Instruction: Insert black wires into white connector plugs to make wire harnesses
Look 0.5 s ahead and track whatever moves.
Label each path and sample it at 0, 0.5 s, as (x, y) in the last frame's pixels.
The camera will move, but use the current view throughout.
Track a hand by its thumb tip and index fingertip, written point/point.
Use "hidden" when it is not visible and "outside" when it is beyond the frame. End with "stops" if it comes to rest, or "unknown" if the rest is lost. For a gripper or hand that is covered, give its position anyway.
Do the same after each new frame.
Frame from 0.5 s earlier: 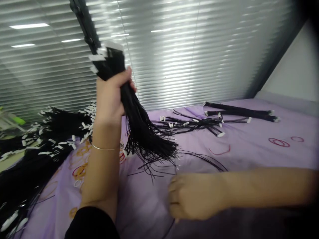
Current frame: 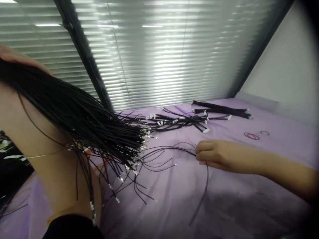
bundle of black wires with white connectors: (102, 117) (79, 124)
single black wire: (207, 169) (230, 154)
right hand: (202, 162)/(203, 165) (213, 136)/(192, 127)

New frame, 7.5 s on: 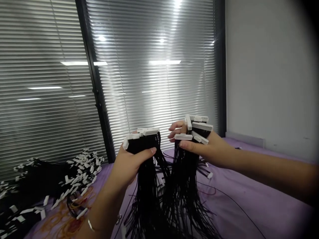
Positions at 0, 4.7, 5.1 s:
bunch of black wire harnesses with white plugs: (186, 169) (215, 160) (196, 170)
right hand: (176, 144)/(169, 132) (208, 122)/(215, 116) (174, 142)/(175, 128)

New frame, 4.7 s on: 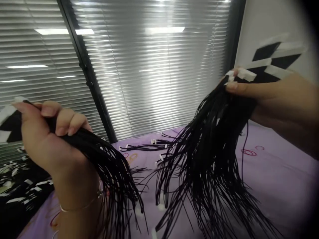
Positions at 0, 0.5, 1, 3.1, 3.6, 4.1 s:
bundle of black wires with white connectors: hidden hidden (151, 179) outside hidden hidden
bunch of black wire harnesses with white plugs: (224, 133) (208, 141) (196, 138) hidden hidden hidden
right hand: (223, 88)/(233, 80) (182, 109)/(181, 94) (159, 110)/(159, 94) unknown

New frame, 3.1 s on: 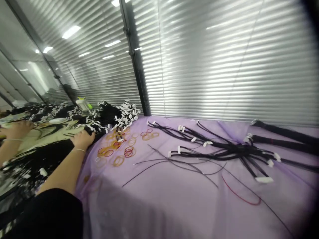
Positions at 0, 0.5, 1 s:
left hand: (99, 131)/(88, 132) (152, 143)/(149, 129) (167, 161)/(164, 162)

